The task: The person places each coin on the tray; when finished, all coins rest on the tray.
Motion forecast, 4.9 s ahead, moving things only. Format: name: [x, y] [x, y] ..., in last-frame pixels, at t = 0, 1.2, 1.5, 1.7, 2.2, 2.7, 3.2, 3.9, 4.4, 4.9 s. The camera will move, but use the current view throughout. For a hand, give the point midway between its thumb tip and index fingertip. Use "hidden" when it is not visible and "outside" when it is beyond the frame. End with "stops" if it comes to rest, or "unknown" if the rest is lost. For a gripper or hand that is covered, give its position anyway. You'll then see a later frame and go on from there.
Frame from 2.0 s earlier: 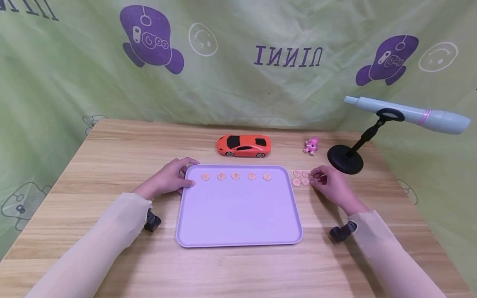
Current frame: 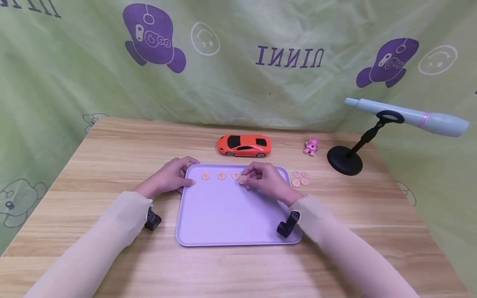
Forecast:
copper coin: [242, 179] [206, 193] stops
right hand: [242, 180] [204, 194] [205, 194] [205, 194] [204, 194] [217, 192] [281, 171] [306, 175] stops

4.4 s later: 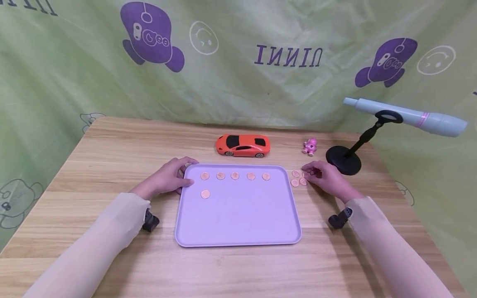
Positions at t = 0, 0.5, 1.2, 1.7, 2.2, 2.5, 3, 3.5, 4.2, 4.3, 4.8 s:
copper coin: [304, 174] [308, 175] [308, 171] [267, 175] [228, 188] [222, 192] stops
right hand: [305, 175] [308, 176] [307, 172] [267, 175] [227, 190] [220, 193] [219, 194] [219, 195] [241, 186] [250, 181] [300, 178]

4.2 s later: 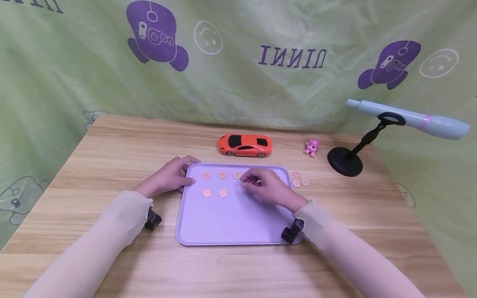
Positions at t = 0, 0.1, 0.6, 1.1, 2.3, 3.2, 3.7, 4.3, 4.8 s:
copper coin: [305, 182] [305, 182] [305, 182] [305, 182] [303, 179] [245, 191] [240, 193] stops
right hand: [243, 185] [252, 181] [302, 178] [305, 182] [303, 179] [245, 193] [239, 194] [239, 194] [246, 189]

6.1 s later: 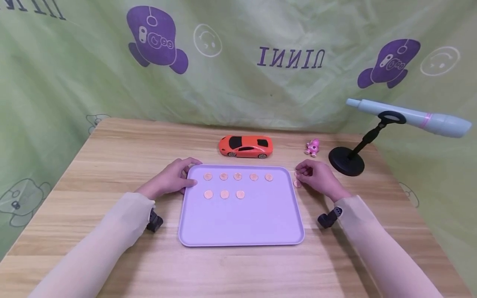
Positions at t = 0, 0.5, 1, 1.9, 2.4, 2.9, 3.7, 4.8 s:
copper coin: [299, 174] [300, 176] [302, 171] [257, 193] stops
right hand: [297, 174] [299, 177] [302, 172] [257, 195] [256, 195] [257, 195] [297, 182] [299, 184]

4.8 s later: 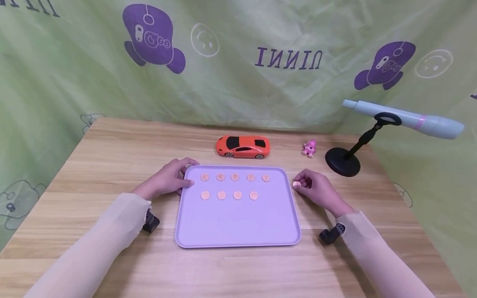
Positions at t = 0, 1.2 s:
copper coin: [296, 185] [269, 195]
right hand: [296, 184] [269, 196]

